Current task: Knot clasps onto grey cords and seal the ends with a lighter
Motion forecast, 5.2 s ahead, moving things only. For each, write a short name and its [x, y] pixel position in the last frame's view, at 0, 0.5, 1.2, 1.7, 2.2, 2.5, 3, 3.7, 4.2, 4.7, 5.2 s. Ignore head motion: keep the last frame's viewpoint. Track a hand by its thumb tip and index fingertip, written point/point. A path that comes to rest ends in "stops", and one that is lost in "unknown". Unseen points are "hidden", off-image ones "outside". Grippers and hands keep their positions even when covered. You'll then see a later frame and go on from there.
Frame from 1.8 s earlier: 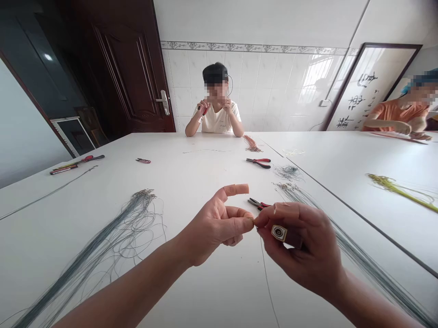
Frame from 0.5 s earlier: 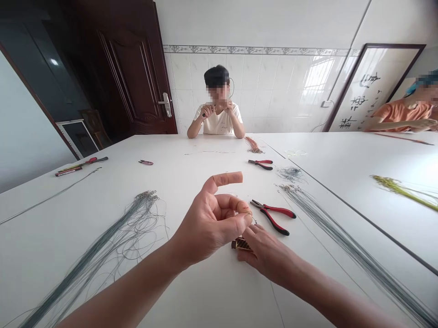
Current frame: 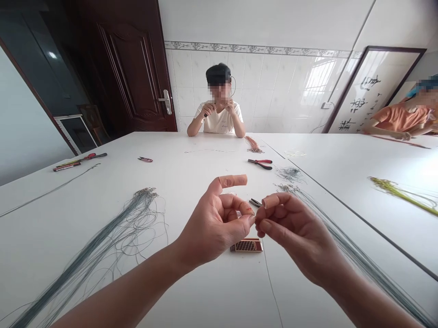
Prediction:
grey cord with clasp: [269, 278] [271, 277] [265, 274] [270, 275] [269, 273] [269, 274] [275, 276] [386, 271] [363, 248] [349, 245] [346, 245]
left hand: [255, 215]/[244, 182] [260, 222]/[250, 186] [257, 220]/[246, 186] [260, 227]/[248, 193] [253, 218]/[242, 186] [254, 219]/[243, 187] [252, 211]/[240, 183] [280, 189]/[275, 178] [286, 174]/[282, 171] [277, 168]/[272, 165] [279, 168]/[274, 165]
right hand: [263, 219]/[267, 212] [265, 214]/[266, 211] [262, 223]/[265, 219] [262, 229]/[265, 214] [262, 216]/[265, 210] [261, 224]/[267, 213] [256, 211]/[256, 206] [360, 228]/[356, 228] [357, 210]/[352, 204] [345, 216]/[342, 212] [339, 218]/[334, 215]

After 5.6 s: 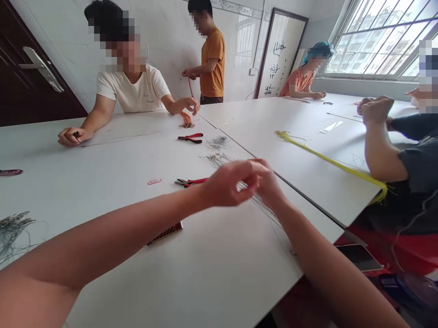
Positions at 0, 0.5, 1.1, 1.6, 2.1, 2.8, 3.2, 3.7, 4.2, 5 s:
grey cord with clasp: [264, 205] [263, 205] [262, 209] [264, 213] [263, 212] [265, 213] [266, 216] [266, 216] hidden hidden
left hand: [253, 183]/[265, 172] [285, 286]/[298, 279] [291, 306]/[301, 273] [287, 302]/[301, 274] [278, 288]/[297, 274] [266, 258]/[291, 255] [265, 258]/[291, 254] [263, 257]/[290, 254] [261, 283]/[285, 276] outside
right hand: [245, 173]/[247, 164] [245, 167]/[245, 164] [244, 181]/[241, 170] [304, 243]/[291, 239] [294, 253]/[287, 247] [317, 267]/[291, 250] [325, 305]/[315, 280] unknown

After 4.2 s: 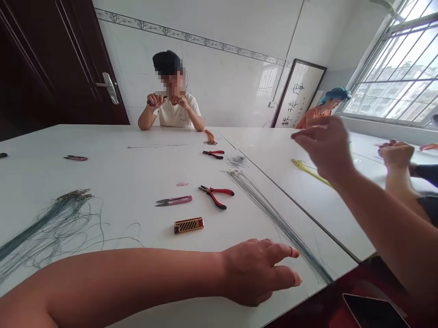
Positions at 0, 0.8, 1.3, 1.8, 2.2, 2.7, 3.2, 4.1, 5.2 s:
grey cord with clasp: hidden hidden hidden hidden hidden hidden outside outside [45, 267]
left hand: [272, 283]/[295, 283] [43, 220]/[56, 210] outside/[122, 290] outside [17, 324]/[55, 290] outside/[27, 290] outside outside [125, 138]/[98, 118]
right hand: [279, 137]/[286, 128] [216, 153]/[221, 142] unknown

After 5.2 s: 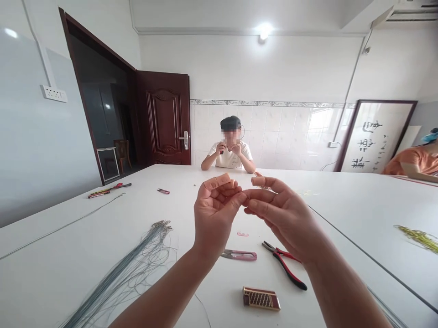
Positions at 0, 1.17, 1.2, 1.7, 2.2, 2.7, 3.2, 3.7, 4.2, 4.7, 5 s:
grey cord with clasp: [201, 301] [201, 293] [201, 293] [201, 296] [202, 297] [201, 296] [213, 322] [213, 313] [217, 294] [221, 297] [223, 299]
left hand: [243, 196]/[230, 181] [242, 198]/[230, 187] [242, 198]/[230, 187] [244, 200]/[224, 184] [249, 203]/[227, 186] [245, 209]/[229, 180] [242, 240]/[226, 222] [238, 257]/[225, 236] [238, 254]/[227, 234] [241, 262]/[231, 241] [242, 269]/[234, 245]
right hand: [247, 198]/[252, 183] [254, 202]/[260, 168] [253, 202]/[258, 170] [254, 204]/[263, 180] [254, 208]/[268, 186] [253, 213]/[263, 188] [250, 253]/[241, 229] [253, 262]/[247, 248] [248, 268]/[241, 251] [250, 273]/[237, 276] [250, 273]/[240, 279]

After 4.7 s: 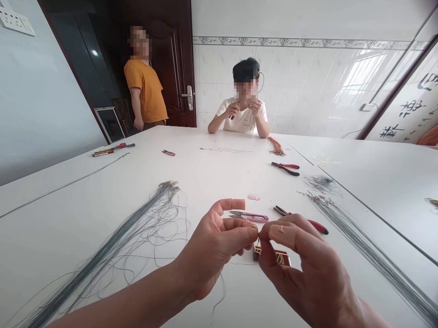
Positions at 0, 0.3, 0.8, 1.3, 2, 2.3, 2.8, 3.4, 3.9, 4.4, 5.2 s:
red and gold lighter: [272, 257] [272, 257] [272, 257] [272, 257] [272, 257] [272, 257] [272, 257] [272, 257] [272, 257] [272, 257] [261, 245]
grey cord with clasp: [234, 263] [236, 265] [233, 263] [237, 266] [234, 267] [236, 268] [234, 267] [234, 267] [239, 268] [239, 268] [226, 279]
left hand: [260, 230]/[244, 205] [261, 236]/[248, 209] [257, 227]/[242, 204] [261, 235]/[248, 210] [260, 231]/[246, 206] [261, 233]/[248, 209] [262, 230]/[246, 207] [259, 230]/[244, 205] [266, 236]/[249, 210] [266, 237]/[251, 211] [259, 226]/[245, 200]
right hand: [270, 241]/[257, 247] [270, 242]/[261, 250] [270, 241]/[264, 227] [269, 244]/[262, 252] [267, 244]/[264, 222] [268, 240]/[270, 227] [265, 239]/[268, 222] [269, 240]/[270, 231] [272, 250]/[273, 238] [272, 237]/[280, 226] [279, 257]/[258, 231]

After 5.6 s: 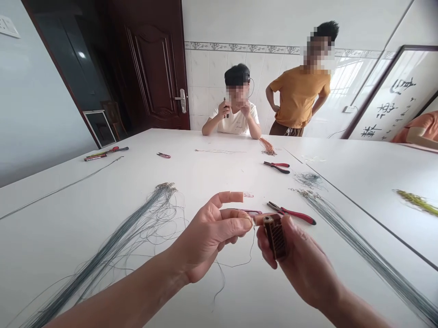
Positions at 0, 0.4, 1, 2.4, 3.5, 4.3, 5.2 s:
red and gold lighter: [275, 237] [267, 223] [262, 232] [269, 221] [266, 218] [262, 219] [256, 226]
grey cord with clasp: [229, 265] [229, 257] [232, 259] [236, 258] [243, 258] [243, 260] [233, 263]
left hand: [252, 220]/[243, 199] [247, 209]/[239, 194] [249, 215]/[242, 201] [251, 222]/[240, 206] [243, 219]/[238, 206] stops
right hand: [283, 210]/[263, 218] [262, 200]/[256, 216] [258, 209]/[255, 226] [250, 227]/[258, 215] [252, 220]/[252, 215] [249, 223]/[250, 219] [246, 230]/[244, 225]

